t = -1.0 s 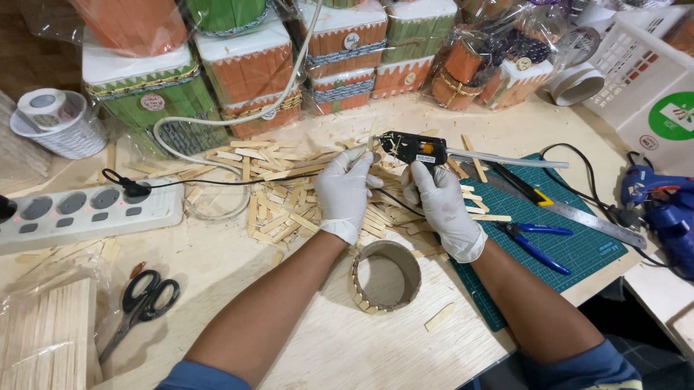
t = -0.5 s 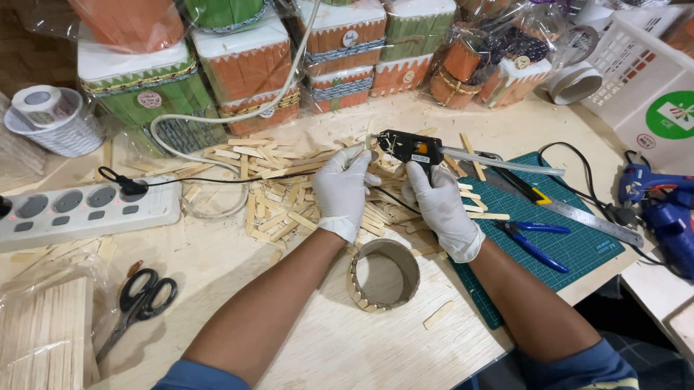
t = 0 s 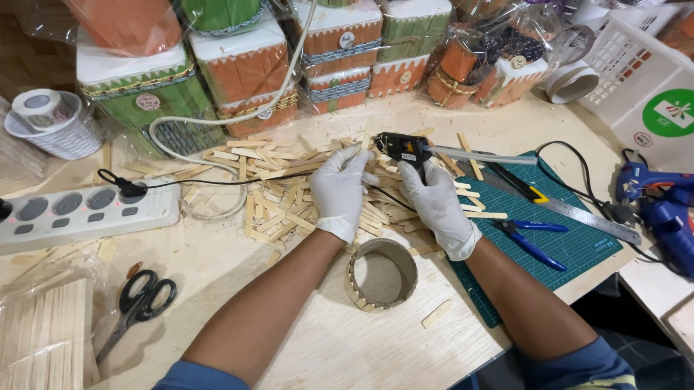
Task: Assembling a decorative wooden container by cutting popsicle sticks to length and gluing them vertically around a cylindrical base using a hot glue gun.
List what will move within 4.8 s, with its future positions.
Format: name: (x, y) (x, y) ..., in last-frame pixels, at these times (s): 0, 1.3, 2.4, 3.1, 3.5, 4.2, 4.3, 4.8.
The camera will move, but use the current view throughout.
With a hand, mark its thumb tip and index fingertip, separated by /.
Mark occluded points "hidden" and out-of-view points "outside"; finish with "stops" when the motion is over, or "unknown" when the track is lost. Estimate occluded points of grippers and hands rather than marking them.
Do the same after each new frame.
black hot glue gun: (406, 149) (388, 121) stops
pointed popsicle stick: (364, 144) (455, 176) (523, 300) (497, 329) (485, 359) (443, 323) (441, 324) (422, 332)
cardboard cylinder with glued sticks: (382, 275) (382, 275) (414, 275) (431, 310) (411, 304) (418, 295) stops
left hand: (367, 152)/(367, 149) (444, 197)/(440, 193) (414, 319)/(425, 304) (435, 370)/(392, 348) (429, 327)/(425, 314) (435, 343)/(441, 324) (433, 342)/(444, 310) (427, 344)/(424, 327)
right hand: (400, 162)/(403, 175) (445, 195)/(447, 179) (517, 316)/(506, 298) (498, 345)/(491, 326) (489, 373)/(475, 351) (458, 330)/(472, 326) (457, 329)/(471, 327) (448, 330)/(452, 334)

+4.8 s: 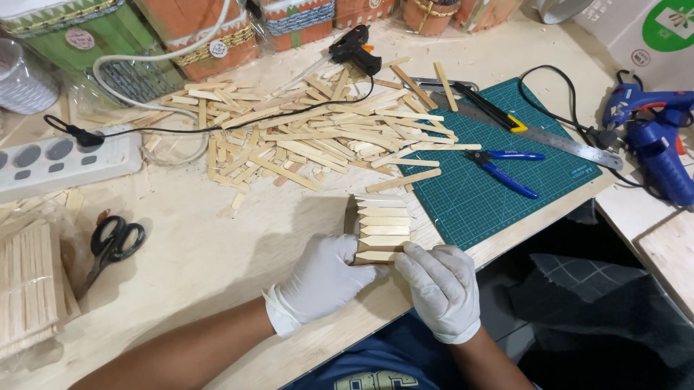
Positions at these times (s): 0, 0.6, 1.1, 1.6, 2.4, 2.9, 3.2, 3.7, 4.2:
left hand: (386, 268)/(385, 254) (383, 266)/(386, 254) (385, 254)/(361, 270) (383, 256)/(357, 270) (382, 255)/(355, 271) (382, 255)/(361, 272) (382, 256)/(353, 272) (383, 258)/(357, 274) (380, 252)/(361, 268)
right hand: (406, 254)/(403, 255) (410, 250)/(406, 251) (411, 250)/(406, 250) (408, 250)/(403, 251) (408, 255)/(408, 248) (408, 256)/(408, 249) (407, 256)/(410, 247) stops

